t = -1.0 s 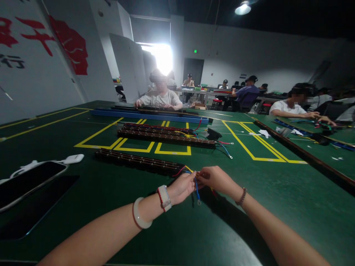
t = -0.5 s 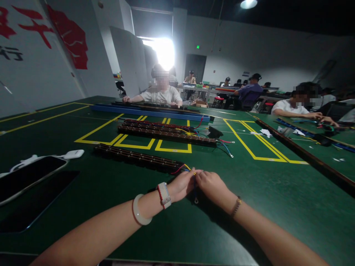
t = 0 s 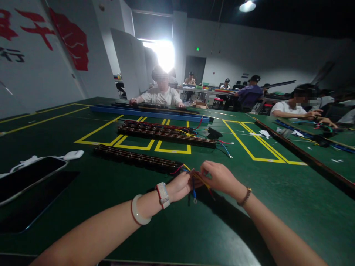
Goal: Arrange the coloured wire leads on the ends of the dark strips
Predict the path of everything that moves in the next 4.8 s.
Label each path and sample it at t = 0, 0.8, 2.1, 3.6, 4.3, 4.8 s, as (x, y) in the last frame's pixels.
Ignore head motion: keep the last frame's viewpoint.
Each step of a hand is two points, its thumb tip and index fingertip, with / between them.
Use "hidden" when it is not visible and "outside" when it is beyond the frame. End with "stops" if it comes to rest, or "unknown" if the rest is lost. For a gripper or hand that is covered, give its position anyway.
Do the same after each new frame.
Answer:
right hand: (202, 176)/(202, 176) (203, 164)/(206, 166) (206, 178)/(197, 176) (202, 156)/(202, 150) (204, 183)/(196, 182) (186, 151)/(189, 157)

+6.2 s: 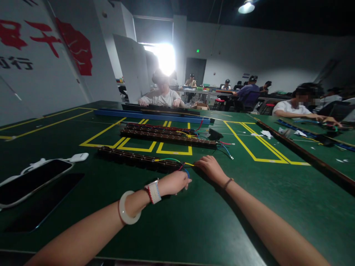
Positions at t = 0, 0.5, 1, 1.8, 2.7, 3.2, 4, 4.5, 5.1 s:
left hand: (193, 181)/(188, 188) (187, 178)/(181, 184) (176, 163)/(177, 165) (174, 156)/(181, 159) (197, 184)/(190, 188) (198, 175)/(200, 181) (195, 172)/(202, 175) (193, 168)/(196, 172) (195, 172)/(198, 176)
right hand: (197, 166)/(195, 165) (197, 168)/(197, 166) (200, 165)/(202, 165) (199, 165)/(201, 166) (194, 179)/(194, 171) (198, 179)/(196, 176) (199, 175)/(195, 175) (196, 180)/(191, 175) (199, 178)/(206, 180)

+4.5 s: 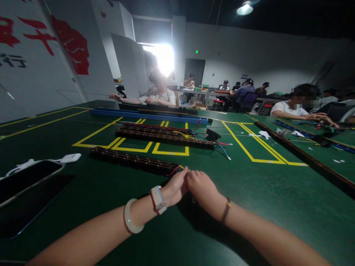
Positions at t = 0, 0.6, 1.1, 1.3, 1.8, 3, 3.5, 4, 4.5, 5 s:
left hand: (189, 170)/(192, 174) (191, 173)/(194, 177) (189, 172)/(193, 178) (188, 173)/(192, 180) (190, 172)/(197, 178) (195, 177)/(201, 175) (193, 176)/(197, 180) (188, 180)/(182, 188) (186, 181)/(177, 186) (172, 164)/(165, 169)
right hand: (191, 181)/(187, 177) (195, 179)/(202, 182) (203, 168)/(209, 170) (201, 163)/(205, 164) (197, 166)/(198, 163) (168, 163)/(171, 164) (196, 166)/(194, 162) (194, 170)/(193, 170) unknown

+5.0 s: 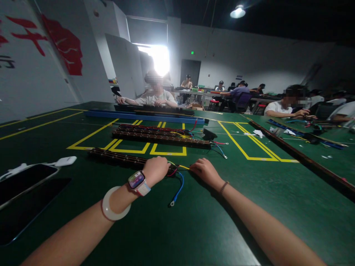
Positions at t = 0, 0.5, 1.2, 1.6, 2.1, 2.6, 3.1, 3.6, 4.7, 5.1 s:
left hand: (170, 164)/(163, 169) (183, 165)/(176, 169) (191, 176)/(191, 178) (190, 170)/(198, 172) (188, 171)/(192, 175) (187, 172)/(193, 174) (188, 173)/(194, 176) (187, 172)/(191, 172) (190, 176)/(194, 176) (189, 175)/(193, 178)
right hand: (191, 170)/(191, 170) (191, 170)/(191, 169) (193, 179)/(193, 177) (197, 175)/(190, 170) (189, 177)/(188, 181) (193, 175)/(201, 182) (195, 164)/(201, 165) (194, 180)/(186, 176) (182, 161)/(180, 156) (192, 169)/(193, 168)

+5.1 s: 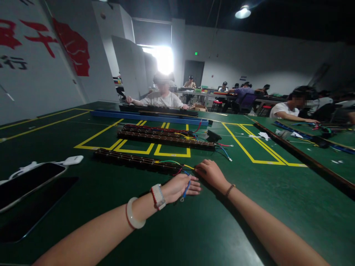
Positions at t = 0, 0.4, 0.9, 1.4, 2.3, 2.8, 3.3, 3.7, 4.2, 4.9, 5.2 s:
left hand: (194, 177)/(197, 181) (191, 183)/(183, 193) (187, 186)/(182, 189) (183, 174)/(179, 181) (193, 186)/(190, 183) (192, 182)/(190, 190) (194, 176)/(199, 178) (192, 174)/(195, 178) (191, 173)/(195, 178) (191, 174)/(193, 183) (191, 172)/(199, 179)
right hand: (196, 171)/(197, 170) (196, 172)/(197, 171) (196, 173)/(197, 172) (198, 173)/(197, 173) (197, 176)/(195, 177) (193, 188)/(194, 184) (196, 185)/(191, 181) (194, 187)/(190, 187) (196, 186)/(198, 183) (199, 164)/(205, 169) (201, 173)/(198, 168)

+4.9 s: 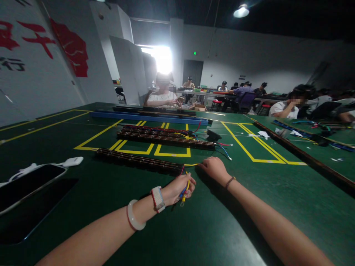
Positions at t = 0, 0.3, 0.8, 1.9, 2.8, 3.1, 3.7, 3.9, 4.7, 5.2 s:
left hand: (191, 173)/(193, 182) (191, 172)/(199, 178) (189, 171)/(197, 176) (193, 178)/(197, 179) (187, 184)/(178, 189) (180, 173)/(175, 181) (174, 162)/(176, 166) (173, 164)/(175, 166) (190, 182)/(188, 178) (189, 181)/(185, 188)
right hand: (199, 164)/(205, 169) (201, 173)/(198, 168) (196, 181)/(189, 178) (186, 164)/(184, 157) (197, 171)/(196, 170) (197, 171)/(195, 170) (197, 171)/(196, 170) (197, 171)/(195, 170) (197, 172)/(196, 171) (193, 181)/(194, 179)

